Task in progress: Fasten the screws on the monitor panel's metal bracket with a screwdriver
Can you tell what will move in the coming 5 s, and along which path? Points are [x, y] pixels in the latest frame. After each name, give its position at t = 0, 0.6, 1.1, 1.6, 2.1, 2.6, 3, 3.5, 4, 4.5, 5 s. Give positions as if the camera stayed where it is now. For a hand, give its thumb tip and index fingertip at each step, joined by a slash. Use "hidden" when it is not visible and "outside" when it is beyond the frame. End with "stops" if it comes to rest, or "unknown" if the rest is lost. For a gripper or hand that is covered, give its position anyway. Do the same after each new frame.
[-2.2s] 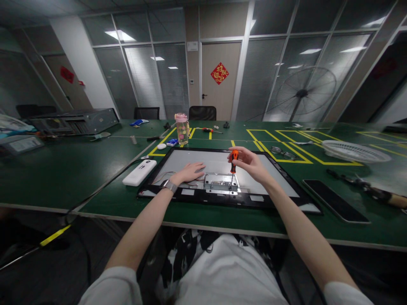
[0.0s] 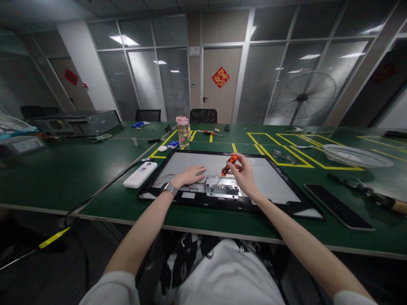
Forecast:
right hand: [228, 163]/[230, 156] [222, 167]/[225, 157] [217, 167]/[218, 154] [233, 159]/[228, 155] [234, 160]/[229, 156] [233, 160]/[226, 156] [230, 162]/[226, 157] [232, 160]/[225, 155] [231, 163]/[226, 154] [235, 159]/[228, 155] [230, 164]/[224, 153]

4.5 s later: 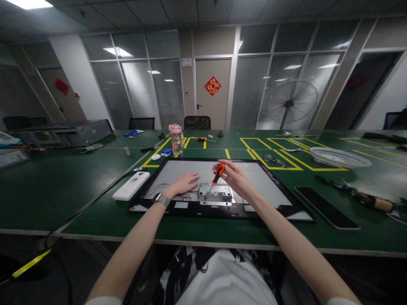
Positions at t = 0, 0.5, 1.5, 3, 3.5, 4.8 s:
right hand: [225, 166]/[220, 162] [221, 171]/[216, 161] [220, 172]/[217, 159] [218, 174]/[215, 165] [223, 170]/[219, 166] [221, 171]/[215, 162]

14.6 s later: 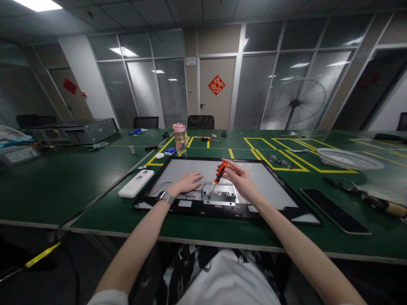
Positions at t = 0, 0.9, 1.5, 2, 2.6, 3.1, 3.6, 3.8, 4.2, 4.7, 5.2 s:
right hand: [226, 170]/[222, 160] [229, 167]/[224, 161] [229, 167]/[222, 159] [228, 168]/[221, 159] [225, 171]/[223, 164] [229, 168]/[223, 162] [229, 168]/[222, 160] [225, 170]/[223, 162] [227, 170]/[222, 159] [228, 169]/[222, 158] [228, 170]/[225, 168]

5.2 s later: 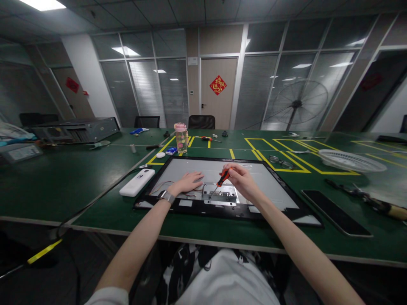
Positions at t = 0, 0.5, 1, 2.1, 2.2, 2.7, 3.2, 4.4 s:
right hand: [229, 170]/[226, 168] [230, 168]/[225, 164] [230, 168]/[225, 162] [229, 169]/[225, 163] [229, 169]/[226, 165] [230, 169]/[227, 165] [230, 167]/[224, 158] [231, 167]/[225, 161]

